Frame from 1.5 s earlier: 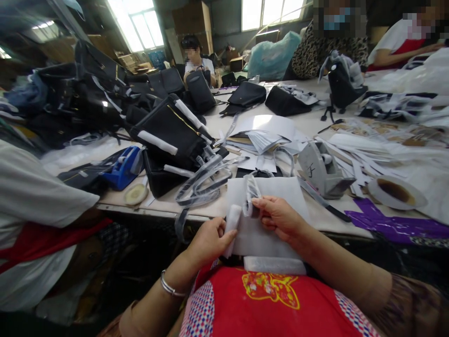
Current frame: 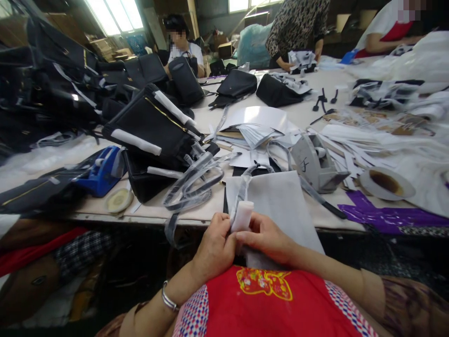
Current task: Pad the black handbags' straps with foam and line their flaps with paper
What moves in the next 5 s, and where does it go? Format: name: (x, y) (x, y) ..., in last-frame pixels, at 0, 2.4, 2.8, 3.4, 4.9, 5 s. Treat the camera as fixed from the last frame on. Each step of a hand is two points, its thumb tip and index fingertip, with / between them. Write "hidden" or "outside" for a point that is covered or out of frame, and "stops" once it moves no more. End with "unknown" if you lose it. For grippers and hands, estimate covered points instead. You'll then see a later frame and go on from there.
white foam roll: (241, 218) hidden (236, 221) (236, 217) (242, 224) (245, 227)
plastic-sleeved black strap: (242, 191) hidden (247, 190) (244, 186) (238, 201) (240, 202)
small brown strip: hidden hidden (332, 128) (246, 221) (247, 238) hidden
right hand: (238, 236)/(236, 228) (347, 154)/(355, 151) (340, 137)/(332, 142) (244, 226)/(251, 235) (259, 253)/(250, 254) (252, 257)/(255, 260)

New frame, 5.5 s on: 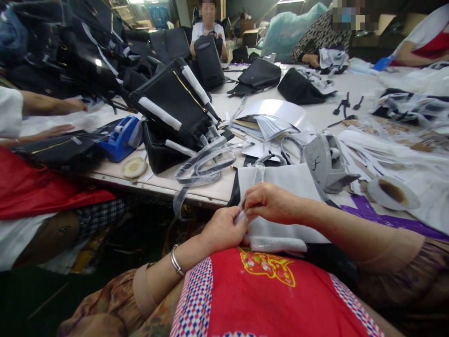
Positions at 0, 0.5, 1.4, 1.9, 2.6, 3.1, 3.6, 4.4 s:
white foam roll: (241, 216) (243, 217) (240, 216) (242, 211) (253, 204) (256, 205) (257, 205) (255, 210)
plastic-sleeved black strap: (257, 178) (259, 179) (257, 179) (257, 180) (263, 176) (265, 178) (260, 181) (254, 191)
left hand: (253, 219)/(248, 229) (256, 218)/(248, 230) (255, 217)/(245, 231) (251, 214)/(245, 225) (256, 211)/(247, 221) (261, 214)/(249, 224) (257, 215)/(249, 223) (248, 221)/(250, 221)
right hand: (249, 213)/(248, 220) (251, 211)/(235, 196) (246, 213)/(249, 216) (251, 217)/(243, 217) unknown

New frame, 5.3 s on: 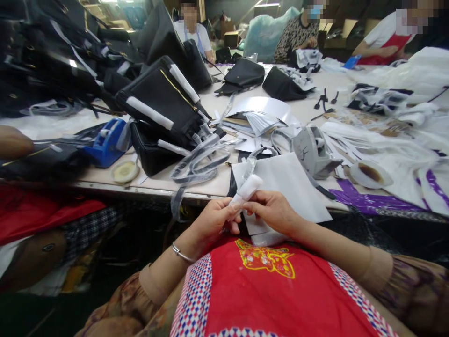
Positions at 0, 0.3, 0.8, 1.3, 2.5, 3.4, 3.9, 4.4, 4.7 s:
white foam roll: (244, 194) (238, 192) (239, 192) (235, 189) (235, 196) (233, 196) stops
plastic-sleeved black strap: (248, 170) (248, 164) (250, 168) (248, 186) (246, 199) (241, 198) (241, 200) (235, 196) (259, 186)
white lining sheet: (282, 187) (282, 187) (282, 187) (278, 194) (276, 193) (270, 189) stops
black handbag: (270, 211) (270, 211) (270, 211) (270, 211) (265, 220) (259, 215) (255, 215) (251, 216) (252, 217)
left hand: (241, 205)/(243, 213) (233, 201)/(238, 210) (238, 201)/(241, 206) (244, 195)/(240, 200) (238, 220)/(241, 217) (234, 221)/(234, 220) (231, 217)/(229, 222) unknown
right hand: (243, 206)/(244, 209) (241, 202)/(239, 205) (250, 205)/(241, 208) (313, 189)/(305, 184) (280, 226)/(267, 223) (245, 213)/(247, 214) (247, 227)/(243, 226) (234, 221)/(232, 223) (244, 240)/(233, 239)

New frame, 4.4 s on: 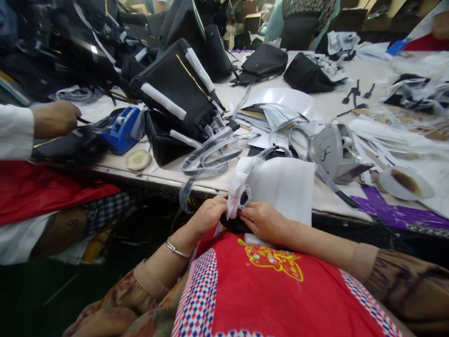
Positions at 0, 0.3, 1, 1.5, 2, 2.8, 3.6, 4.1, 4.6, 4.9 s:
white foam roll: (260, 241) (260, 241) (260, 241) (255, 235) (348, 235) (327, 208) (336, 199) stops
plastic-sleeved black strap: (328, 182) (328, 182) (328, 182) (328, 182) (328, 182) (328, 182) (305, 135) (309, 87) (279, 108) (253, 129)
white lining sheet: (279, 192) (283, 190) (283, 196) (294, 186) (296, 190) (298, 186) (278, 200) stops
black handbag: (260, 215) (263, 217) (273, 221) (282, 208) (286, 221) (299, 205) (279, 198) stops
right hand: (241, 219)/(239, 221) (251, 241)/(240, 238) (305, 212)/(303, 200) (282, 246)/(279, 237) (355, 237)/(344, 232) (321, 204)/(317, 200) (316, 136)/(316, 136) (302, 113)/(304, 101) (289, 110)/(289, 111) (281, 132)/(282, 133)

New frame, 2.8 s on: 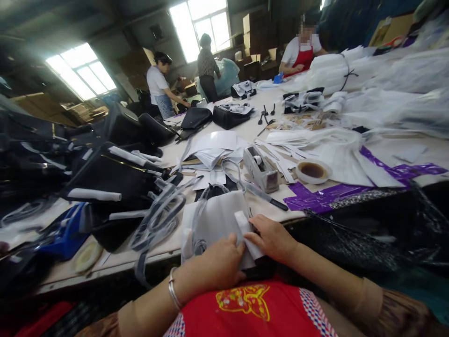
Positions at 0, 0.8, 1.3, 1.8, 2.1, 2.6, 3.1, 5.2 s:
white foam roll: (248, 234) (215, 246) stops
plastic-sleeved black strap: (258, 192) (219, 174) (190, 152) (181, 170) (174, 189) (185, 152) (188, 148) (201, 147)
white lining sheet: (218, 225) (206, 248) stops
black handbag: (224, 243) (194, 251) stops
left hand: (245, 275)/(245, 254) (220, 234)/(228, 211) (215, 243)/(227, 217) (214, 242)/(227, 218) (215, 241)/(227, 217) (215, 240)/(227, 217) (185, 171)/(193, 173) (217, 202)/(216, 204)
right hand: (248, 230)/(248, 225) (216, 177)/(218, 176) (182, 176)/(182, 166) (175, 176)/(177, 176) (184, 189)/(184, 190) (174, 154)/(174, 149) (165, 158)/(173, 157) (151, 125)/(159, 116)

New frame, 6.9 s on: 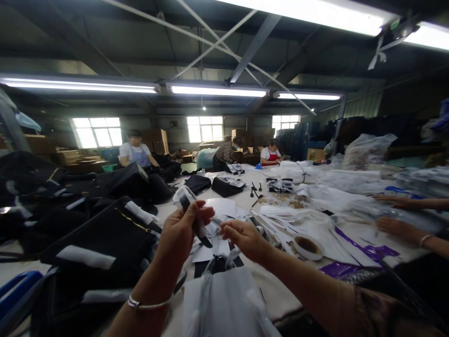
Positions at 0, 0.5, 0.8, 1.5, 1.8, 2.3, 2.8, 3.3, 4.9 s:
plastic-sleeved black strap: (193, 212) (199, 227) (196, 223) (203, 225) (195, 238) (194, 244) (204, 239) (207, 238) (221, 256)
left hand: (201, 204)/(205, 206) (212, 224)/(217, 225) (212, 222)/(217, 223) (224, 239)/(227, 238) (223, 249)/(226, 249) (222, 265)/(229, 263) (226, 268)/(223, 269) (221, 279)/(223, 290) (222, 289)/(216, 299)
right hand: (222, 230)/(218, 228) (224, 270)/(230, 279) (231, 253)/(232, 270) (227, 251)/(224, 260) (226, 252)/(218, 253) (225, 255)/(226, 253) (226, 265)/(219, 264) (218, 273)/(223, 279) (220, 278)/(228, 293)

